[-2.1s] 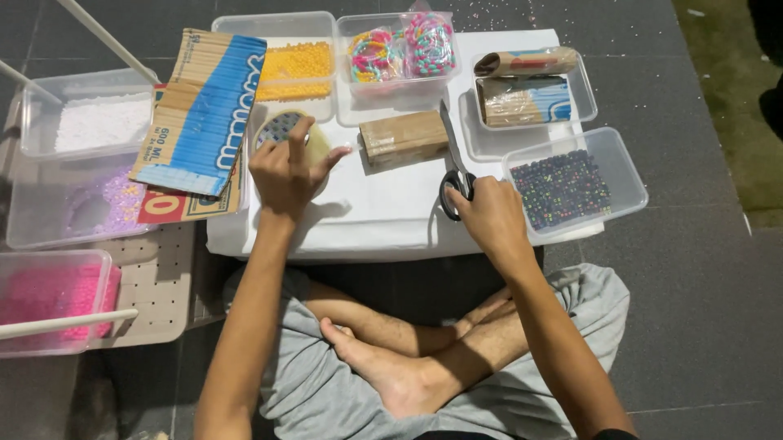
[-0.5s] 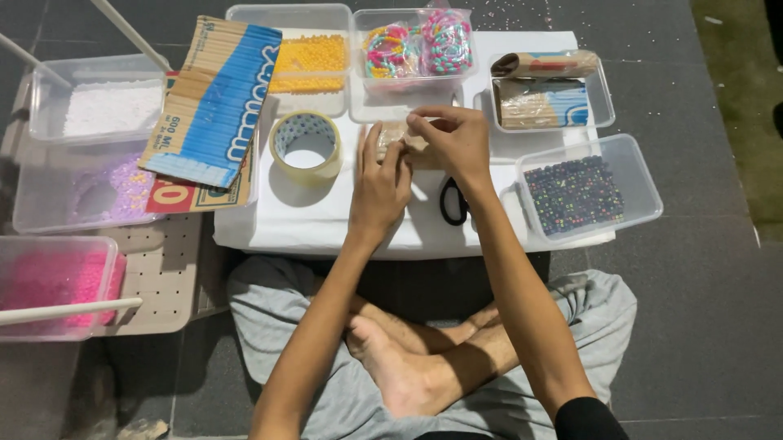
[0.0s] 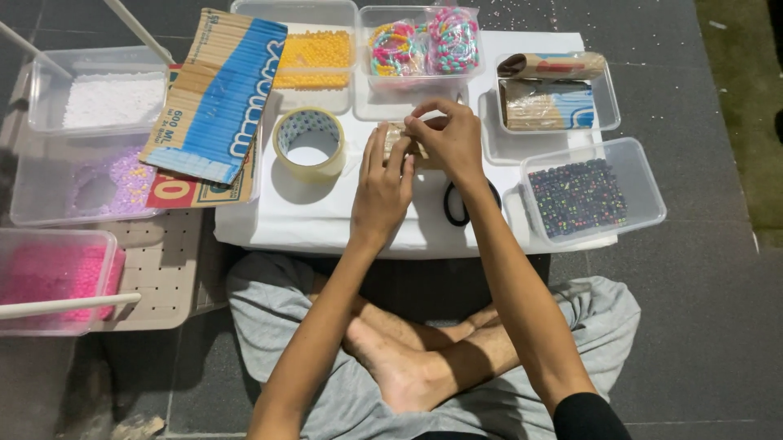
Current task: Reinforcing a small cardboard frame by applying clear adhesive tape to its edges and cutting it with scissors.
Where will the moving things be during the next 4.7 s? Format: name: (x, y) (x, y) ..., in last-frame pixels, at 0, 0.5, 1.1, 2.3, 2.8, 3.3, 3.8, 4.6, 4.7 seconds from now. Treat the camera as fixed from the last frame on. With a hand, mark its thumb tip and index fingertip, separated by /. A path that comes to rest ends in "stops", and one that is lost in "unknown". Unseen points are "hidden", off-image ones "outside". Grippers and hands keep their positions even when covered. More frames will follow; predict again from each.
roll of clear tape: (308, 142) (308, 142) (308, 142) (308, 142) (338, 140) (366, 132) (365, 139) (373, 169) (375, 167)
small brown cardboard frame: (414, 144) (413, 144) (417, 146) (418, 140) (432, 147) stops
left hand: (412, 158)/(409, 137) (413, 160)/(408, 142) (414, 159)/(407, 147) (380, 169)/(387, 145) (355, 161)/(309, 137) (387, 163)/(352, 126) (376, 147)/(371, 152) (382, 170)/(384, 165) (375, 166)/(388, 158)
right hand: (410, 120)/(412, 114) (408, 125)/(420, 116) (410, 124)/(416, 120) (417, 133)/(413, 132) (366, 184)/(370, 149) (376, 171)/(378, 161) (379, 177)/(375, 170) (366, 190)/(376, 187) (372, 177)/(383, 194)

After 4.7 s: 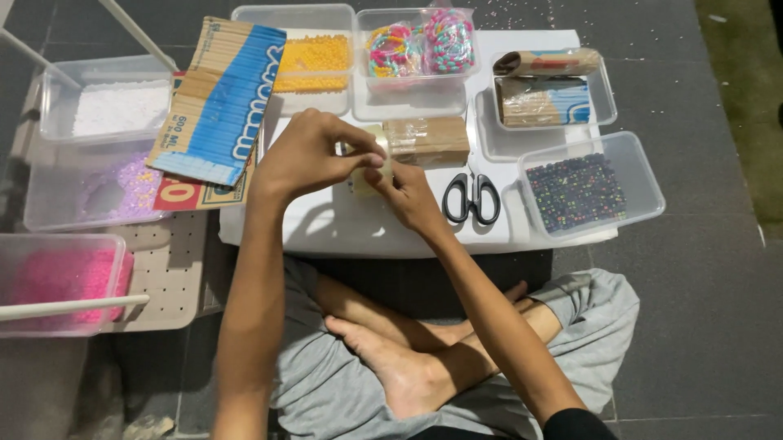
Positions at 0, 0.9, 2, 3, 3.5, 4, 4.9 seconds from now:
left hand: (370, 161)/(383, 154) (378, 162)/(377, 144) (357, 118)/(365, 130) (356, 171)/(360, 168) (348, 179)/(389, 137) (363, 175)/(385, 151) (342, 90)/(355, 83)
right hand: (369, 172)/(380, 191) (365, 158)/(382, 195) (357, 187)/(372, 194) (358, 173)/(373, 191) (365, 179)/(374, 191) (365, 169)/(377, 188) (359, 182)/(379, 197)

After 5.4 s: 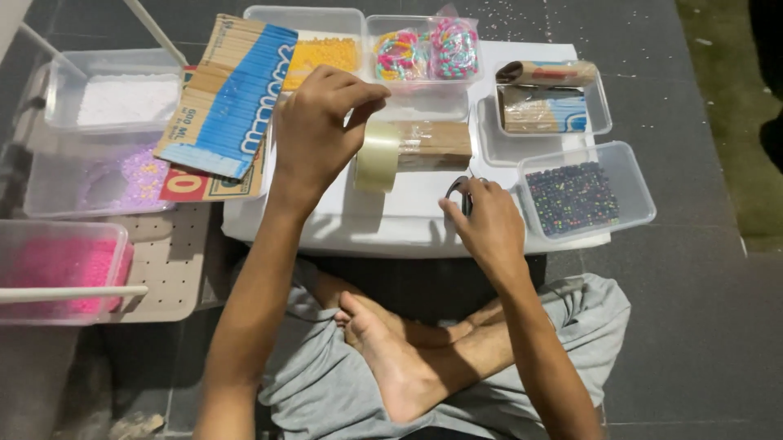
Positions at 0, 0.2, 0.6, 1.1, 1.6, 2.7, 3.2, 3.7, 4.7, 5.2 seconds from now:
roll of clear tape: (378, 156) (380, 158) (374, 157) (372, 155) (377, 155) (378, 165) (376, 166) (374, 162) (363, 158) (366, 140)
black-handled scissors: (470, 178) (470, 179) (474, 177) (478, 195) (524, 174) (464, 154) (451, 146) (450, 142) (433, 133) (430, 133)
left hand: (370, 104)/(384, 97) (375, 103)/(391, 100) (372, 98)/(386, 97) (365, 107)/(377, 99) (370, 104)/(380, 102) (374, 115)/(390, 113) (372, 112)/(385, 109) (371, 110)/(384, 112) (351, 104)/(371, 91) (348, 82)/(354, 82)
right hand: (444, 204)/(464, 196) (453, 207)/(468, 196) (460, 202)/(489, 191) (479, 239)/(507, 213) (484, 264)/(510, 180) (458, 216)/(474, 157) (444, 207)/(461, 152) (457, 180)/(465, 139) (432, 210)/(453, 131) (429, 200)/(450, 142)

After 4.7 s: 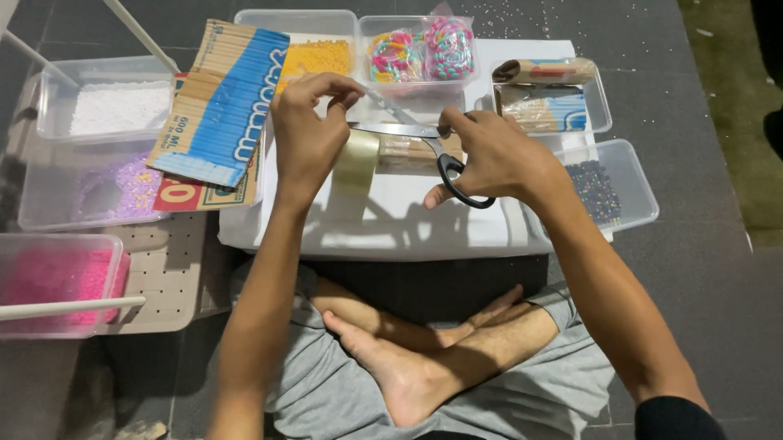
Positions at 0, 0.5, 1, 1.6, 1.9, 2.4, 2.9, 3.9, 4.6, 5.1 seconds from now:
roll of clear tape: (356, 160) (358, 142) (359, 149) (354, 141) (356, 138) (371, 162) (369, 147) (385, 152) (378, 169) (329, 157)
black-handled scissors: (427, 133) (422, 135) (427, 131) (421, 133) (419, 132) (427, 139) (436, 136) (427, 138) (418, 133) (482, 191)
left hand: (342, 105)/(363, 91) (338, 83)/(345, 83) (339, 90)/(346, 90) (331, 89)/(336, 89) (323, 93)/(325, 93) (343, 103)/(349, 104) (333, 81)/(335, 76) (301, 137)/(291, 119) (313, 116)/(365, 71) (389, 140)/(353, 80)
right hand: (428, 212)/(448, 130) (425, 202)/(445, 142) (453, 146)/(446, 128) (417, 164)/(441, 136) (411, 165)/(438, 139) (416, 189)/(448, 145) (422, 189)/(453, 142) (413, 184)/(438, 143) (397, 164)/(416, 136) (461, 230)/(483, 202)

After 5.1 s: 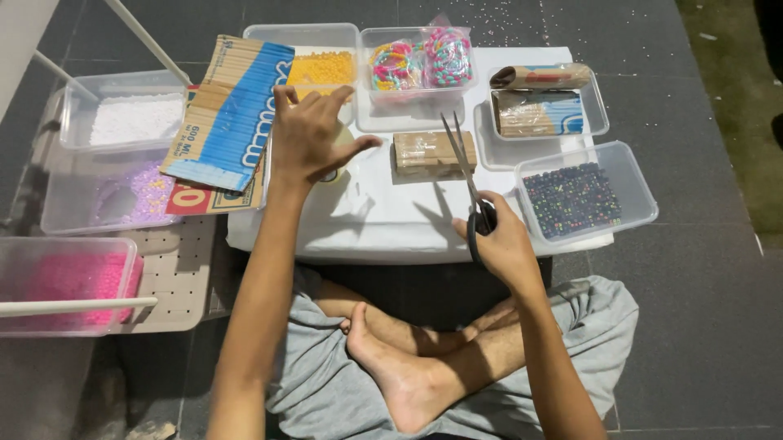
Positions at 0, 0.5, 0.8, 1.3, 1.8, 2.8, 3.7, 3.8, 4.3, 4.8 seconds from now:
roll of clear tape: (325, 159) (343, 155) stops
black-handled scissors: (471, 186) (486, 184) (486, 185) (468, 186) (461, 199) (461, 199) (461, 199) (461, 199) (461, 199) (458, 190)
left hand: (384, 142)/(348, 87) (386, 173)/(361, 135) (387, 183)/(369, 144) (431, 165)/(427, 169) (425, 162)/(426, 166) (419, 164)/(417, 165) (416, 170)/(415, 152) (416, 169)/(415, 151) (426, 165)/(413, 148) (420, 167)/(424, 141)
right hand: (457, 227)/(478, 199) (460, 224)/(486, 187) (469, 214)/(496, 188) (468, 190)/(483, 186) (457, 145)/(455, 140) (424, 146)/(430, 143) (420, 140)/(422, 140) (421, 140)/(424, 137) (425, 134)/(424, 137) (460, 157)/(482, 130)

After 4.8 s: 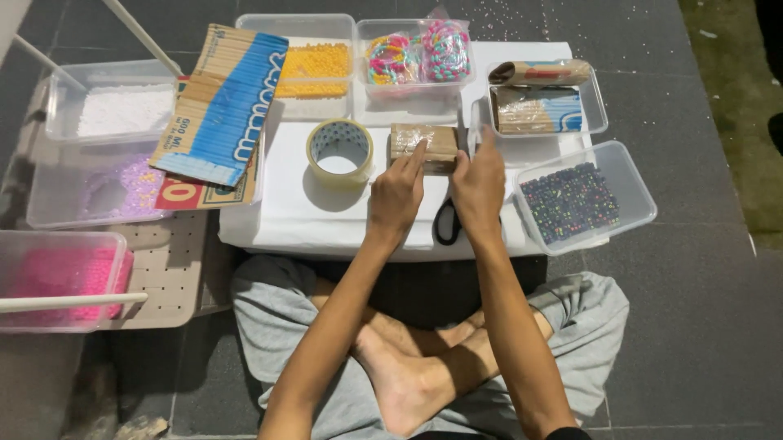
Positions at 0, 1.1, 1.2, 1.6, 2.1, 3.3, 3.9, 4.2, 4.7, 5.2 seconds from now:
black-handled scissors: (460, 189) (443, 181) (443, 177) (446, 182) (441, 177) (444, 172) (441, 172) (441, 172) (454, 165) (464, 164)
small brown cardboard frame: (425, 145) (436, 131) stops
left hand: (420, 164)/(425, 138) (427, 113)/(428, 123) (422, 112)/(426, 120) (443, 124)/(438, 122) (408, 201)/(409, 187) (416, 185)/(408, 175) (410, 182)/(416, 177) (412, 179)/(419, 177) (414, 172)/(423, 161) (411, 173)/(425, 158)
right hand: (461, 155)/(484, 128) (419, 159)/(429, 141) (433, 146)/(429, 142) (440, 133)/(433, 137) (442, 135)/(434, 142) (442, 134)/(434, 143) (440, 132)/(433, 142) (440, 132)/(433, 142) (457, 128)/(449, 134) (472, 124)/(462, 131)

